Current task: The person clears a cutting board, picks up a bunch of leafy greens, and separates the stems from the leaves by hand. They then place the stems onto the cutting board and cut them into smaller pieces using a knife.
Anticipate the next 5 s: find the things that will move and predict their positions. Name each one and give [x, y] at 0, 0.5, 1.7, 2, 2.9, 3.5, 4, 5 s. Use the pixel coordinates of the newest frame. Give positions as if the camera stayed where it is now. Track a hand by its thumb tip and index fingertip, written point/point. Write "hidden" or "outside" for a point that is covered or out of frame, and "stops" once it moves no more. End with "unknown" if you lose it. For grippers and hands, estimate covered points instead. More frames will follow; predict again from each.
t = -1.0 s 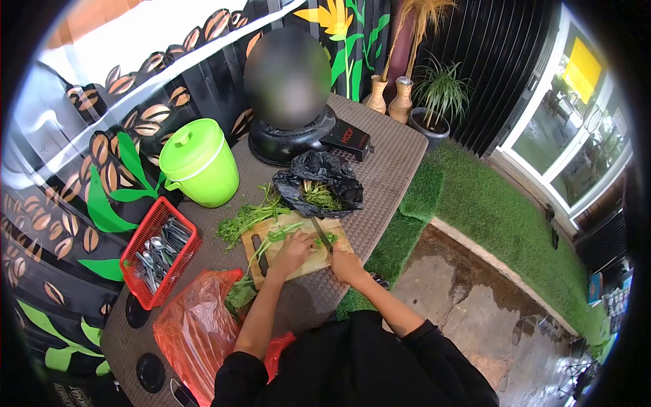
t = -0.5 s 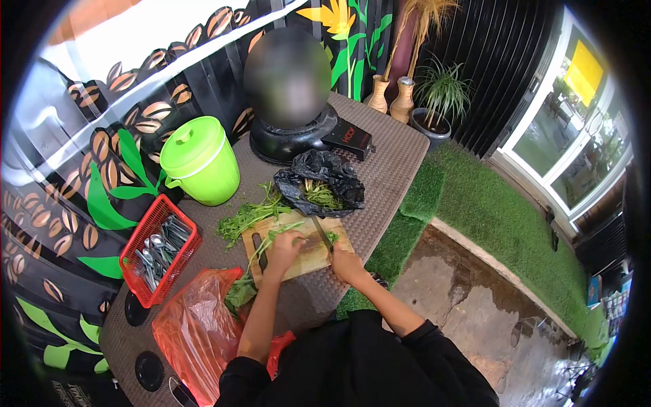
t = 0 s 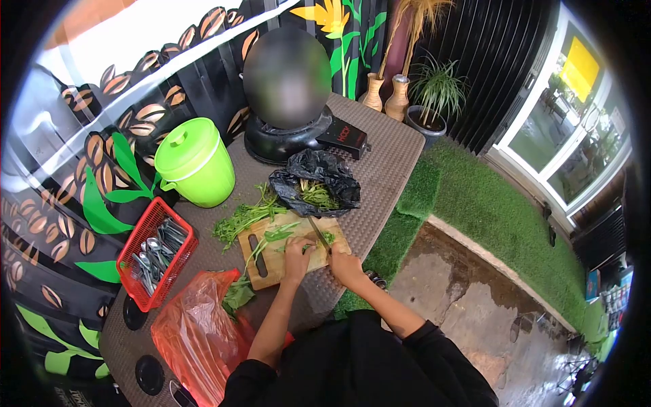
kitchen knife: [321, 237] [321, 237] [317, 237] [317, 236] [314, 234] [313, 235] [336, 233] [322, 237]
right hand: [330, 256]/[337, 248] [333, 258]/[338, 251] [328, 262]/[331, 254] [328, 259]/[331, 248] [325, 253]/[329, 246] [323, 259]/[329, 252] [345, 250]/[351, 239] [330, 263]/[335, 253]

